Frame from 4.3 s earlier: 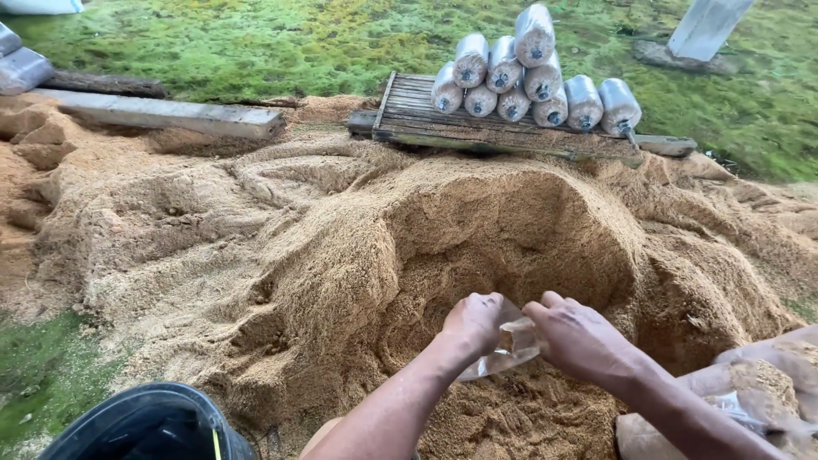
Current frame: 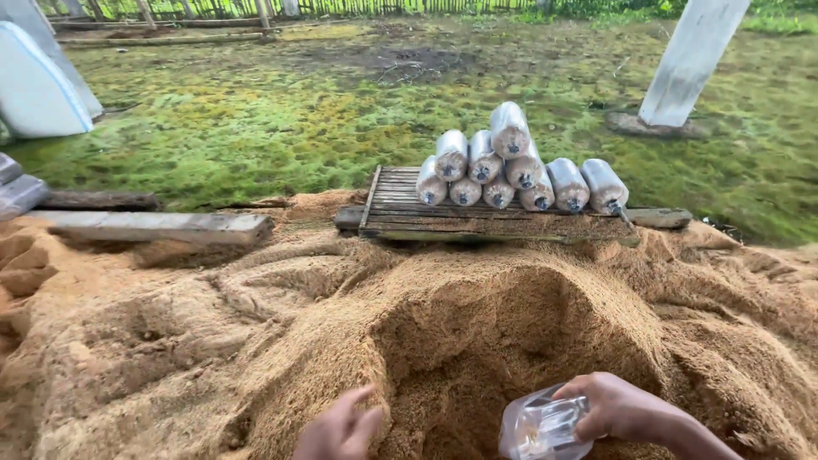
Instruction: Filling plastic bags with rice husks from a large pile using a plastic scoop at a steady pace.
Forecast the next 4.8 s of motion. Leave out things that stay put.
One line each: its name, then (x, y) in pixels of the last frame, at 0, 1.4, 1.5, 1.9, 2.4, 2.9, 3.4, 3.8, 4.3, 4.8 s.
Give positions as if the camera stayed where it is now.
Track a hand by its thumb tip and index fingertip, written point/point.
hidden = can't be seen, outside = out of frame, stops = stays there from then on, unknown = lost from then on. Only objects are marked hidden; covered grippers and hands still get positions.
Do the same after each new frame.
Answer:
clear plastic bag: (527, 429) (509, 448) (508, 447) (489, 434) (487, 426) (507, 448) outside outside (501, 459) (504, 450)
clear plastic bottle scoop: (557, 422) outside outside outside (584, 417) (594, 410) (626, 420) (575, 442) (525, 428) (619, 403)
left hand: (404, 404)/(397, 377) (472, 414)/(473, 430) (472, 413)/(473, 428) (452, 406)/(455, 420) (448, 405)/(452, 404) (479, 406)/(468, 427) (493, 405)/(486, 412) (495, 414)/(485, 415) (487, 408)/(477, 399) (468, 417)/(460, 417)
right hand: (583, 436)/(553, 403) outside outside outside (586, 433)/(589, 424) (600, 439)/(603, 415) (651, 459)/(626, 419) outside/(589, 431) (555, 431)/(539, 410) (649, 437)/(647, 415)

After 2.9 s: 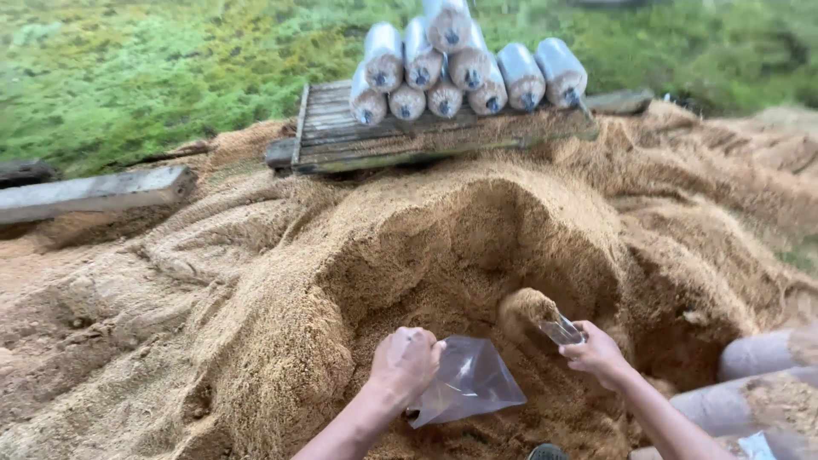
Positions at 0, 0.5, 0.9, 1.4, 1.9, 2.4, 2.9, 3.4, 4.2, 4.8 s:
clear plastic bag: (467, 381) (479, 390) (463, 395) (460, 393) (463, 384) (464, 381) (461, 375) (467, 383) (454, 395) (445, 394)
clear plastic bottle scoop: (557, 328) (586, 342) (536, 364) (484, 360) (580, 325) (616, 413) (589, 342) (602, 342) (540, 369) (473, 369)
left hand: (437, 343)/(426, 365) (452, 341)/(446, 347) (454, 349)/(445, 349) (445, 345)/(434, 337) (426, 356)/(418, 356) (419, 365)/(413, 356) (417, 356)/(409, 354) (426, 350)/(426, 339) (442, 333)/(436, 336) (420, 347)/(418, 339)
right hand: (562, 355)/(565, 332) (609, 378)/(586, 340) (564, 390)/(550, 353) (514, 360)/(498, 342) (608, 358)/(607, 334) (611, 432)/(615, 440) (585, 358)/(588, 365) (598, 368)/(603, 365) (567, 392)/(554, 369) (505, 377)/(483, 345)

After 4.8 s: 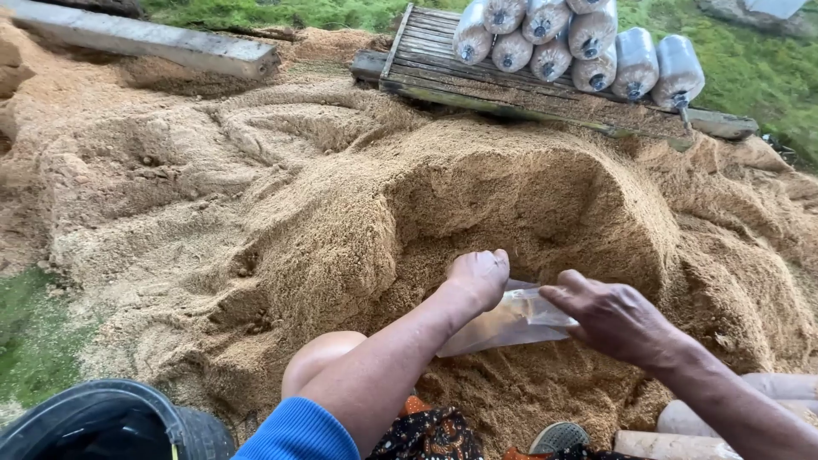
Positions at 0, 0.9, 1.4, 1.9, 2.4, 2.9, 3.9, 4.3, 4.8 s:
clear plastic bag: (504, 322) (510, 315) (510, 312) (520, 316) (513, 320) (515, 326) (504, 334) (527, 344) (525, 328)
clear plastic bottle scoop: (537, 307) (601, 380) (572, 318) (571, 314) (631, 308) (590, 325) (534, 337) (565, 344) (558, 323)
left hand: (491, 275)/(488, 269) (470, 278)/(471, 270) (469, 275)/(467, 270) (484, 280)/(479, 284) (469, 269)/(463, 282) (485, 273)/(486, 288) (497, 293)/(489, 294) (519, 303)/(512, 314) (498, 302)/(492, 305)
right hand: (567, 320)/(553, 288) (603, 409)/(611, 403) (573, 337)/(574, 334) (569, 337)/(576, 327) (640, 339)/(633, 318) (612, 348)/(598, 322) (562, 351)/(542, 316) (589, 370)/(571, 331) (578, 369)/(567, 327)

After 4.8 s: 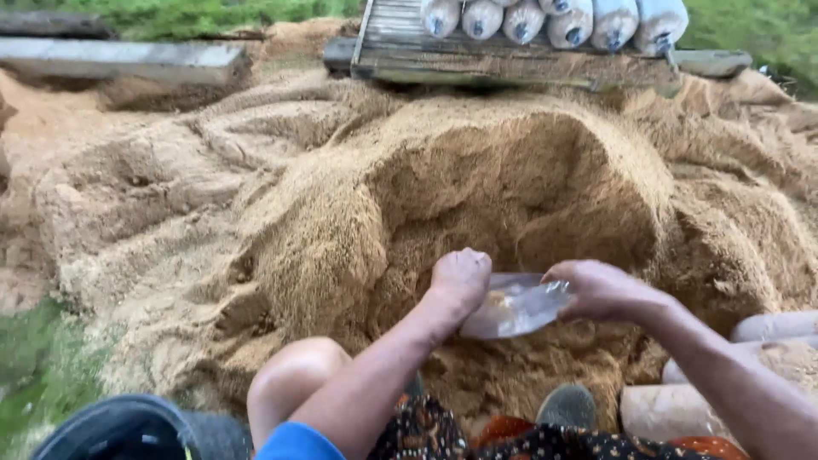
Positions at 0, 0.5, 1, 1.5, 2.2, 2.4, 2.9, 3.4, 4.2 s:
clear plastic bag: (509, 308) (511, 321) (519, 320) (517, 319) (517, 322) (515, 322) (508, 318) (501, 328) (506, 315)
clear plastic bottle scoop: (539, 299) (596, 299) (639, 367) (616, 332) (591, 296) (593, 291) (625, 299) (576, 310) (617, 280)
left hand: (480, 286)/(475, 290) (471, 306)/(472, 295) (472, 303)/(470, 291) (479, 300)/(473, 282) (484, 305)/(475, 282) (486, 309)/(475, 289) (473, 301)/(477, 302) (482, 304)/(479, 300) (463, 298)/(469, 301)
right hand: (563, 341)/(549, 302) (635, 318)/(618, 298) (641, 391)/(654, 395) (613, 350)/(619, 346) (586, 311)/(597, 300) (590, 311)/(600, 300) (638, 329)/(632, 300) (600, 336)/(584, 298) (644, 319)/(651, 275)

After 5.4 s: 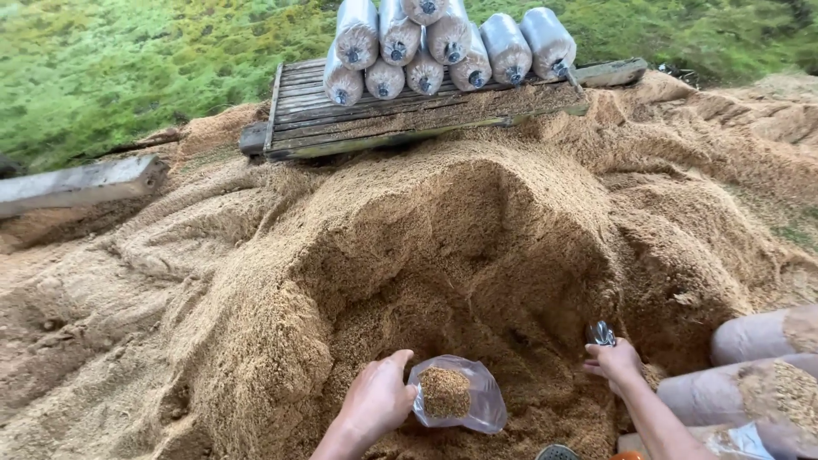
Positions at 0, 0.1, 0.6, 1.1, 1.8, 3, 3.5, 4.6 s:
clear plastic bottle scoop: (602, 336) (602, 334) (598, 328) (587, 332) (495, 363) (564, 401) (518, 341) (546, 322)
left hand: (406, 393)/(404, 352) (404, 392)/(404, 353) (414, 396)/(411, 362) (407, 384)/(413, 382) (413, 379)/(417, 379) (398, 401)/(402, 363) (406, 398)/(405, 357) (406, 405)/(415, 389)
right hand: (591, 348)/(598, 347) (589, 346)/(597, 344) (594, 351)/(601, 341) (594, 359)/(585, 329) (532, 376)/(506, 340) (579, 438)/(587, 410) (520, 362)/(526, 347) (558, 350)/(551, 317)

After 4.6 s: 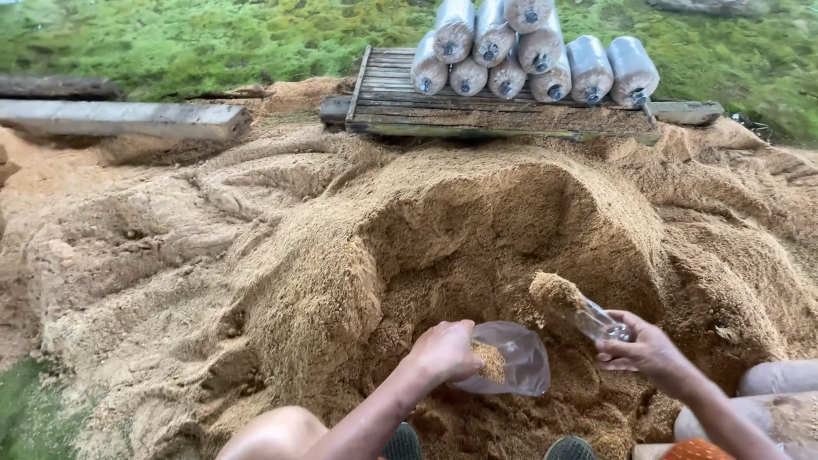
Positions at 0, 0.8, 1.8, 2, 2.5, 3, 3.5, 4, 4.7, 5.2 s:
clear plastic bottle scoop: (593, 319) (542, 348) (602, 361) (589, 335) (579, 318) (569, 315) (566, 305) (593, 317) (574, 364) (531, 344)
left hand: (459, 360)/(466, 350) (466, 359)/(469, 354) (460, 350)/(459, 325) (462, 349)/(460, 318) (459, 356)/(462, 328) (458, 359)/(464, 325) (468, 360)/(471, 328) (470, 352)/(474, 345) (478, 357)/(474, 353) (459, 357)/(464, 358)
right hand: (602, 346)/(597, 317) (573, 348)/(544, 330) (601, 383)/(616, 372) (586, 352)/(598, 343) (570, 331)/(585, 319) (568, 337)/(576, 328) (563, 328)/(572, 312) (591, 342)/(595, 313) (609, 393)/(590, 347) (579, 346)/(538, 329)

